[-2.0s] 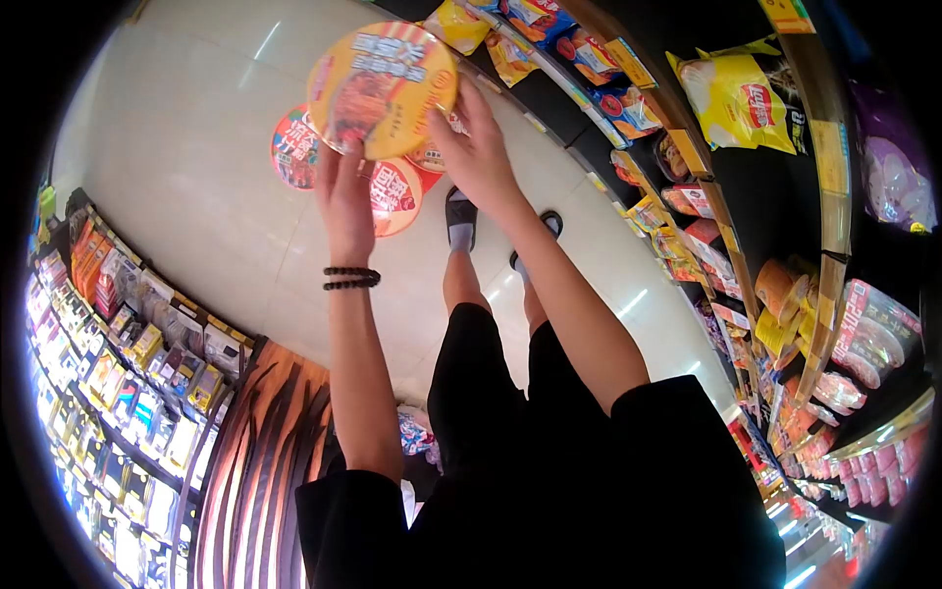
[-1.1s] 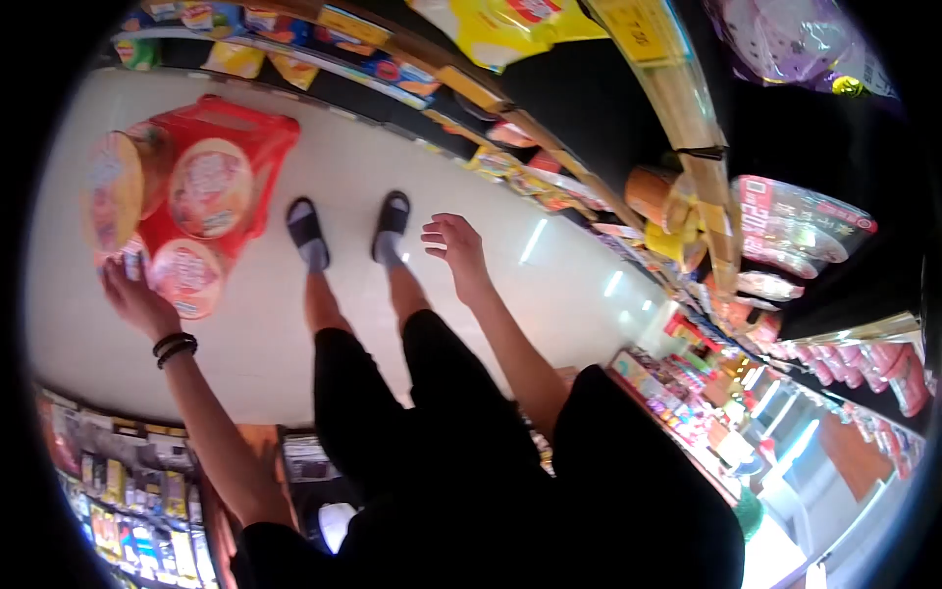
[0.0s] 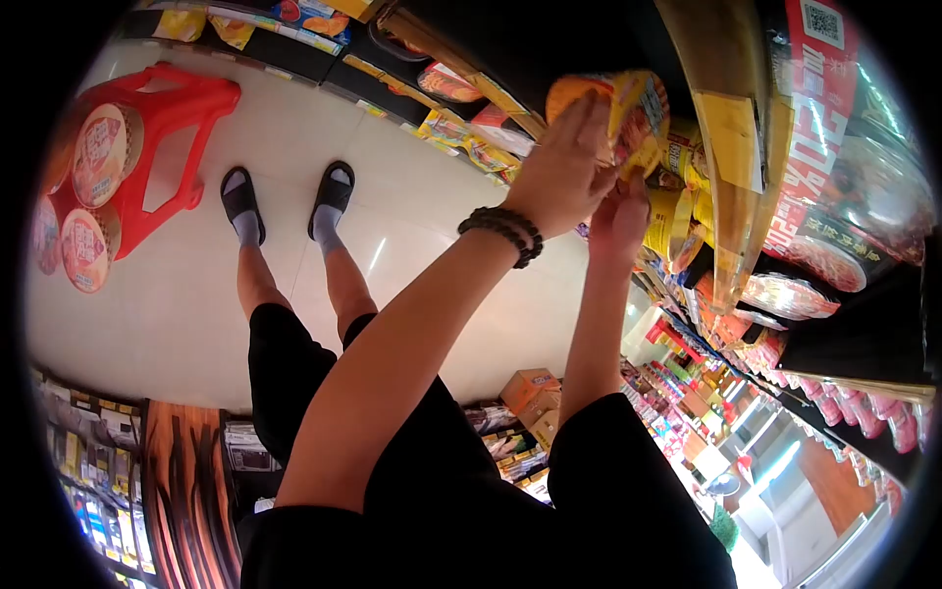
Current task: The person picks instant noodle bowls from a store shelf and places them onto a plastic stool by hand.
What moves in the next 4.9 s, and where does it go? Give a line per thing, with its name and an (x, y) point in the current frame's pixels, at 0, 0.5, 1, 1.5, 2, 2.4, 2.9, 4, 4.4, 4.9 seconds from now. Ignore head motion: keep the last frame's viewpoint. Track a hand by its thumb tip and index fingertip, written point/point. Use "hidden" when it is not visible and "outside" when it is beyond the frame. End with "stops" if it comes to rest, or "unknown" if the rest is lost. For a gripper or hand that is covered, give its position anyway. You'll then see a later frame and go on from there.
orange noodle bowl with striped lid: (614, 118) (407, 40) (69, 248) hidden hidden hidden hidden hidden hidden hidden
yellow noodle bowl: (671, 222) (671, 222) (671, 222) (671, 222) (671, 222) (671, 222) (671, 222) (656, 259) (495, 278) (216, 269)
left hand: (616, 167)/(609, 105) (359, 118)/(316, 50) (79, 316)/(68, 297) unknown
right hand: (641, 171)/(630, 152) (457, 127)/(439, 116) (97, 277)/(98, 263) unknown

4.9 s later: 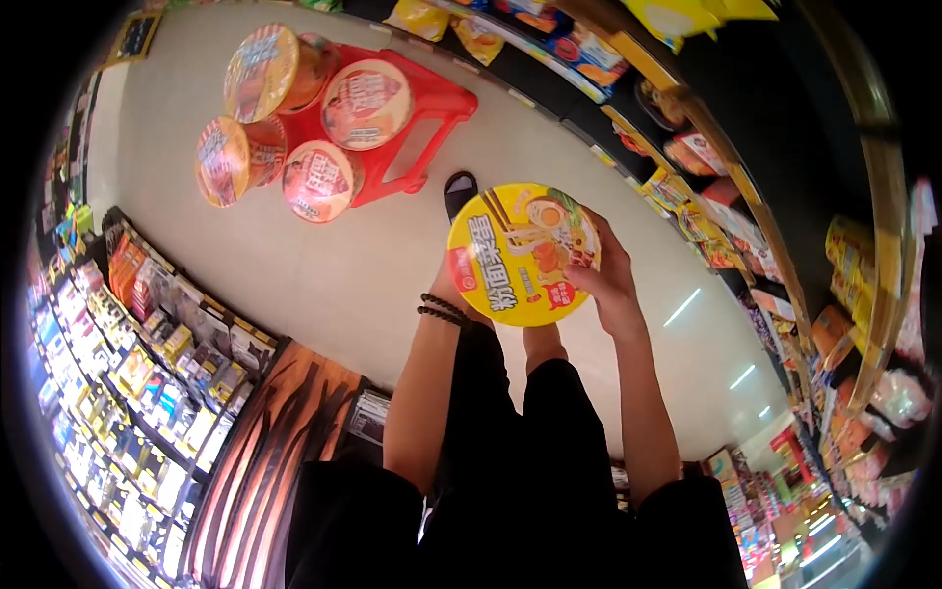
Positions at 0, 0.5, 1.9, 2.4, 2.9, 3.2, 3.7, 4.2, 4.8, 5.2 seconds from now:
orange noodle bowl with striped lid: (237, 159) (237, 159) (236, 197) (266, 247) (208, 226) (206, 177) (233, 156) stops
yellow noodle bowl: (523, 253) (357, 134) (358, 107) stops
yellow noodle bowl: hidden hidden hidden hidden hidden hidden hidden hidden (860, 347) (847, 293)
left hand: (466, 221)/(494, 214) (288, 164)/(316, 149) (194, 206)/(212, 194) (226, 266)/(251, 238) (189, 256)/(194, 239) (223, 181)/(185, 166) (257, 164)/(216, 151) (245, 200)/(220, 191) (775, 333)/(793, 329) (842, 333)/(858, 316)
right hand: (569, 274)/(572, 210) (368, 121)/(382, 90) (410, 146)/(413, 132) (266, 291)/(260, 237) (238, 273)/(236, 222) (233, 190)/(246, 159) (346, 200)/(340, 206) (529, 243)/(517, 239) (869, 308)/(874, 299) (864, 286)/(871, 277)

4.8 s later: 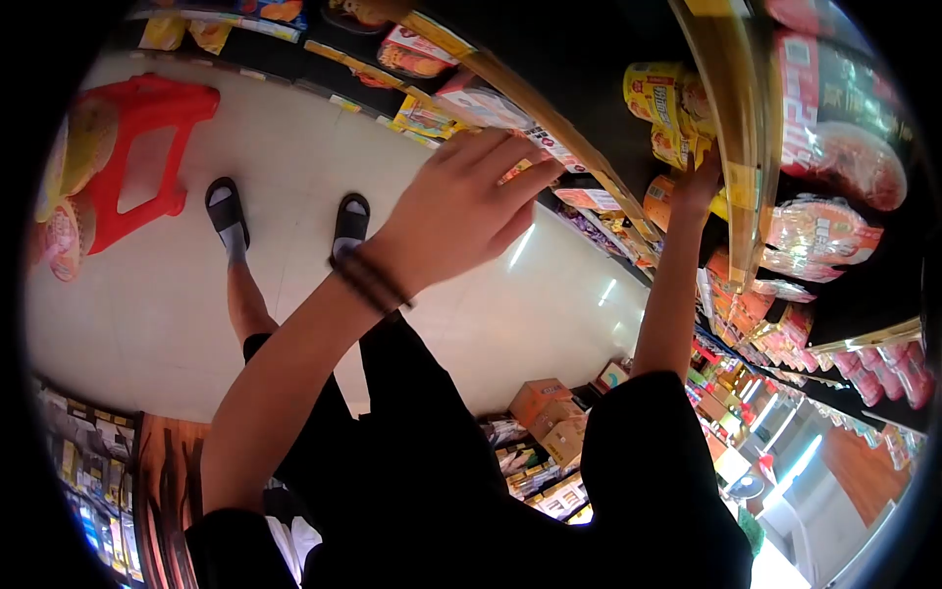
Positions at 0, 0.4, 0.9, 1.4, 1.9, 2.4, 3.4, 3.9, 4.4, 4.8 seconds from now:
yellow noodle bowl: (718, 200) (670, 139) (578, 113) (425, 111) (192, 252) (61, 292) (115, 366) (79, 328) (58, 257) (57, 255)
left hand: (519, 190)/(548, 169) (673, 170)/(692, 140) (578, 185)/(534, 98) (399, 138)/(323, 100) (152, 326)/(111, 296) unknown
right hand: (715, 148)/(719, 139) (696, 125)/(705, 113) (591, 152)/(627, 139) (473, 175)/(495, 127) (190, 259)/(206, 193) unknown

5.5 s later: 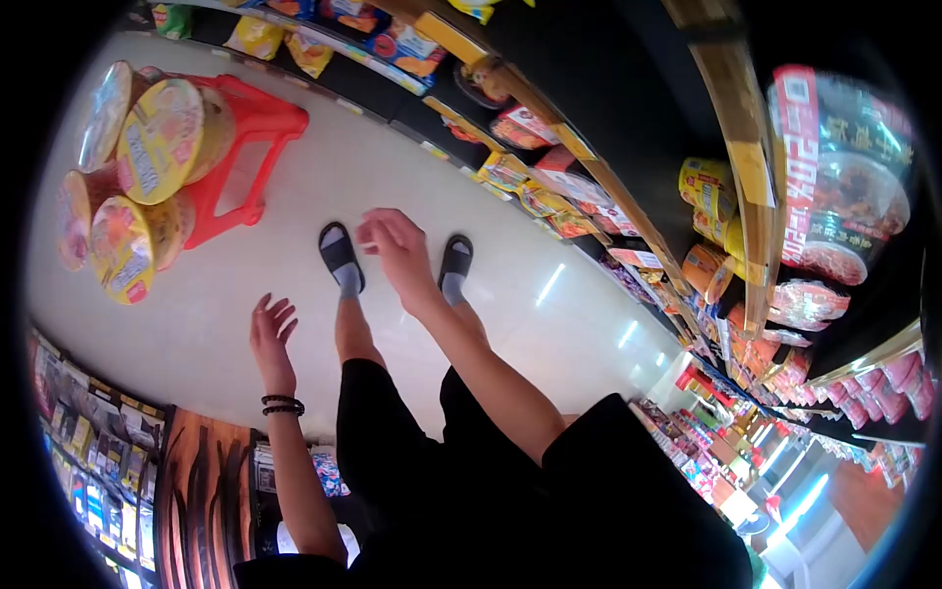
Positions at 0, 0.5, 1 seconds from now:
left hand: (259, 307)/(270, 292) (612, 289)/(612, 278) (699, 302)/(704, 274)
right hand: (374, 224)/(365, 216) (695, 299)/(688, 293) (720, 290)/(715, 281)

